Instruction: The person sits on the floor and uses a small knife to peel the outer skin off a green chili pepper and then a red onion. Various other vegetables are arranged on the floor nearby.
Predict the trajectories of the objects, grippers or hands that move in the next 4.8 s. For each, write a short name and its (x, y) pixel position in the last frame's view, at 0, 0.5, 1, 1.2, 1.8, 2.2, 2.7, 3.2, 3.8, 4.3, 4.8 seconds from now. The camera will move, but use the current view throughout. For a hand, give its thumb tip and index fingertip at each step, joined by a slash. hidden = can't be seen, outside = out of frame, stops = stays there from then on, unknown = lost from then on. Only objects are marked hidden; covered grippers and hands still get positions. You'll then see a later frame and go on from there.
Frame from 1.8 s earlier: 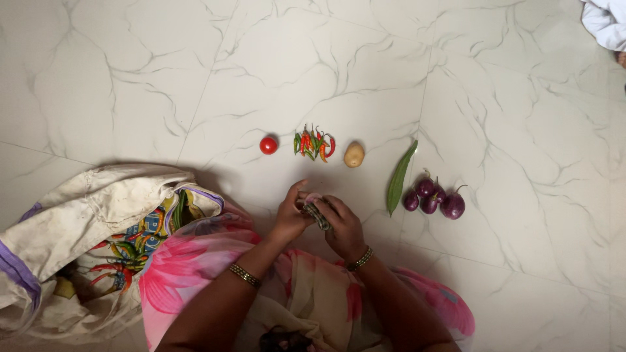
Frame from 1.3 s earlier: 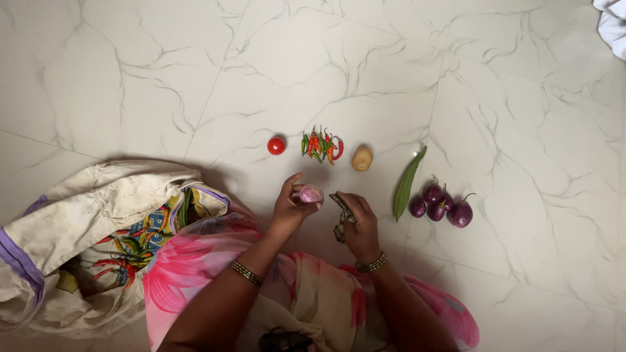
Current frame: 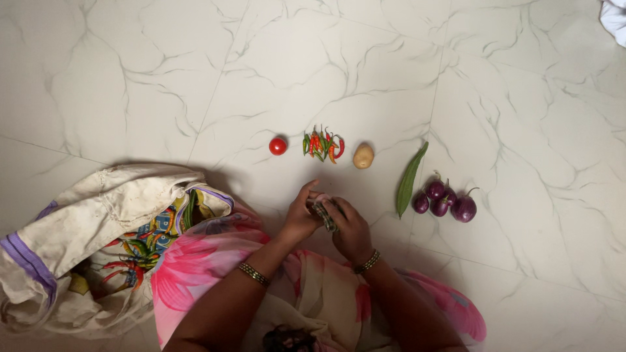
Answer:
dark green checked cloth: (325, 215) (340, 215) (339, 213) (341, 215) (331, 216) (334, 217) (345, 212) (325, 214) (344, 216) (330, 212) (342, 216)
left hand: (331, 218)/(319, 181) (323, 207)/(305, 175) (331, 221)/(319, 181) (329, 214)/(311, 177) (331, 220)/(320, 180) (330, 213)/(312, 178) (330, 212)/(314, 175) (330, 220)/(318, 181) (329, 211)/(311, 177) (331, 220)/(319, 181) (327, 209)/(309, 175)
right hand: (334, 219)/(325, 201) (345, 219)/(336, 194) (342, 219)/(332, 196) (346, 217)/(335, 193) (333, 220)/(327, 199) (340, 227)/(331, 199) (350, 212)/(339, 189) (331, 218)/(325, 199) (351, 215)/(343, 191) (336, 219)/(329, 197) (347, 214)/(341, 191)

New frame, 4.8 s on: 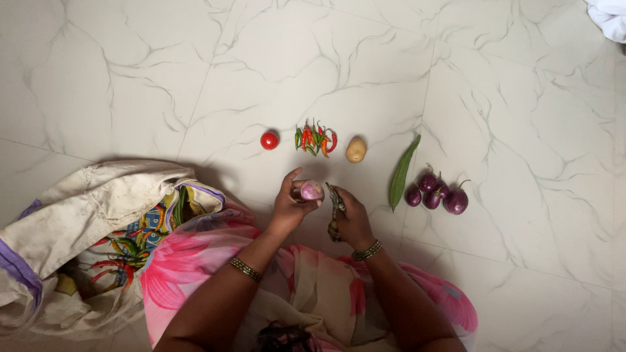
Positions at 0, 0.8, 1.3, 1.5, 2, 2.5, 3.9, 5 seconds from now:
small red onion: (311, 191) (317, 202) (310, 189) (315, 195) stops
left hand: (320, 204)/(301, 170) (326, 216)/(315, 176) (319, 202)/(300, 168) (323, 208)/(306, 172) (326, 216)/(315, 177) (323, 207)/(306, 172) (324, 208)/(307, 173) (322, 213)/(312, 175)

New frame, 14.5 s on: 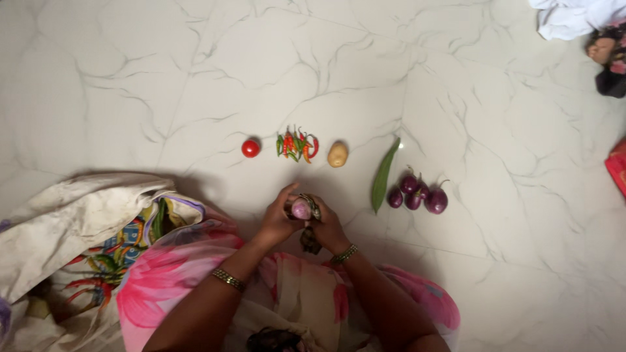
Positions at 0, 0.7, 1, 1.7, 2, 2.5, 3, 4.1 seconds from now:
dark green checked cloth: (312, 223) (303, 212) (309, 214) (308, 214) (313, 219) (306, 214) (312, 228) (312, 229)
left hand: (307, 224)/(297, 185) (304, 218)/(295, 182) (308, 222)/(296, 183) (307, 217)/(295, 182) (310, 222)/(298, 181) (306, 218)/(294, 182) (309, 218)/(294, 181) (304, 214)/(287, 178)

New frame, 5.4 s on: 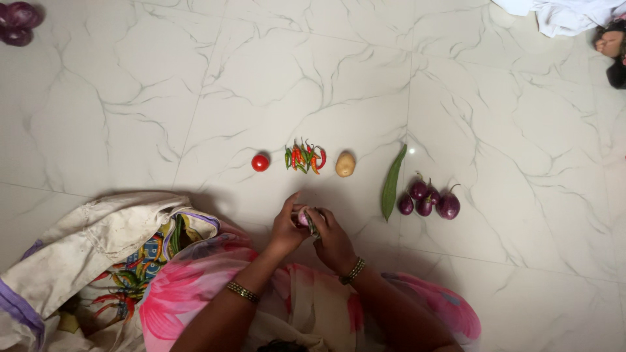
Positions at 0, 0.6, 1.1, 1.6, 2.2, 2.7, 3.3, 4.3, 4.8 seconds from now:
dark green checked cloth: (313, 226) (322, 238) (315, 229) (321, 237) (315, 224) (321, 237) (317, 225) (319, 229) (311, 223)

